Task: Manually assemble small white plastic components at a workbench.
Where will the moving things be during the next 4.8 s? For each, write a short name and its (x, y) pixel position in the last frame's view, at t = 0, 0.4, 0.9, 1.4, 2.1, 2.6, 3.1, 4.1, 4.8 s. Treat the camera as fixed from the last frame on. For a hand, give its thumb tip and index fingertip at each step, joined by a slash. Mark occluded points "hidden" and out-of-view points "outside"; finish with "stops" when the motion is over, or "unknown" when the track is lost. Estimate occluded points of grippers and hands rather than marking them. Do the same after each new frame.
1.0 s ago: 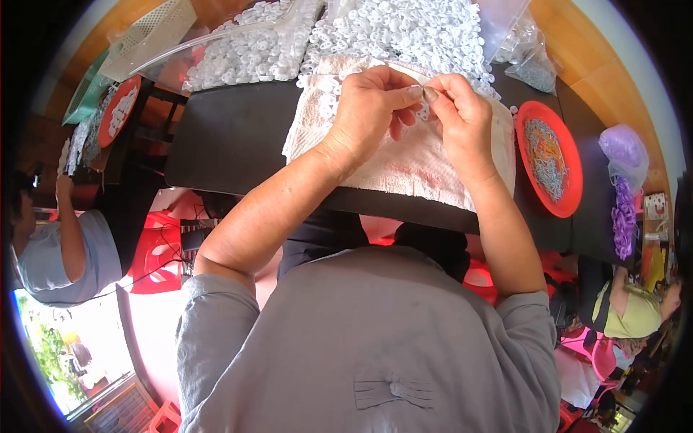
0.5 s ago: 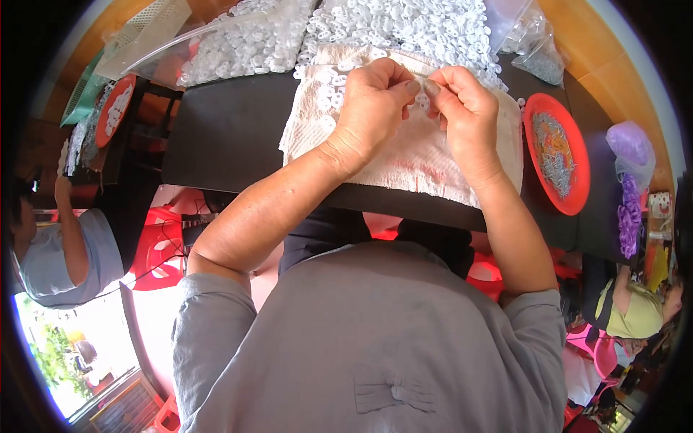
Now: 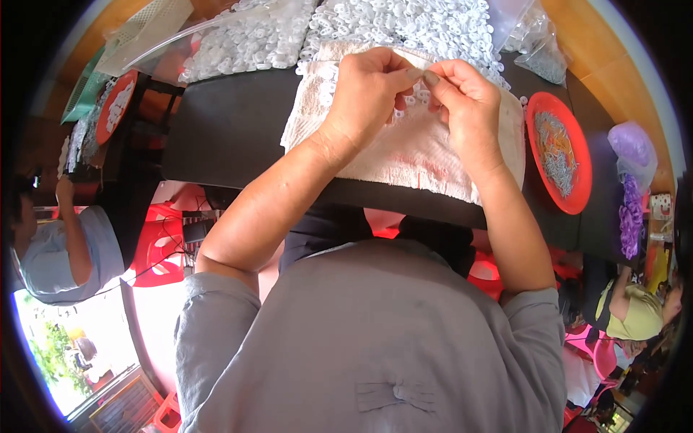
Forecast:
small white plastic component: hidden hidden hidden (431, 66) (428, 70) (429, 82) (441, 89) (438, 96) (427, 106)
left hand: (415, 72)/(413, 80) (334, 7)/(340, 14) outside/(337, 10) (421, 58)/(417, 66) (418, 64)/(415, 71) (428, 69)/(422, 76) (442, 104)/(439, 80) (451, 118)/(438, 86) (425, 54)/(412, 38)
right hand: (430, 74)/(424, 79) (413, 89)/(409, 82) (351, 116)/(355, 118) (441, 63)/(432, 69) (439, 67)/(431, 73) (440, 70)/(431, 76) (452, 83)/(444, 94) (448, 85)/(436, 96) (434, 95)/(431, 106)

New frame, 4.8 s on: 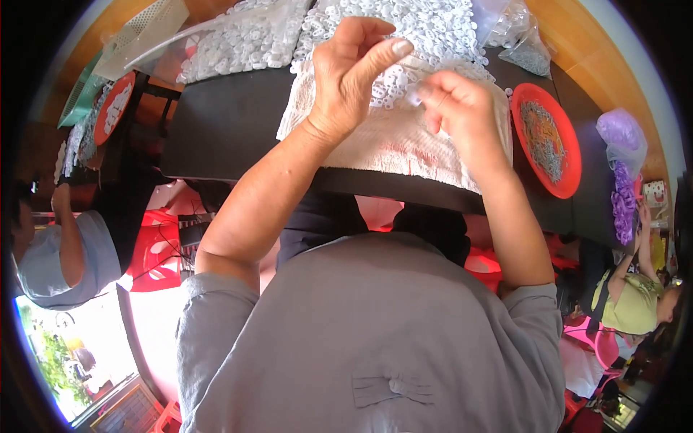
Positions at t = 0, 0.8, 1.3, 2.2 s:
left hand: (410, 48)/(398, 35) (420, 46)/(407, 51) (418, 67)/(416, 61) (442, 109)/(448, 89)
right hand: (421, 88)/(419, 99) (410, 126)/(405, 123) (414, 113)/(423, 115) (456, 94)/(453, 110)

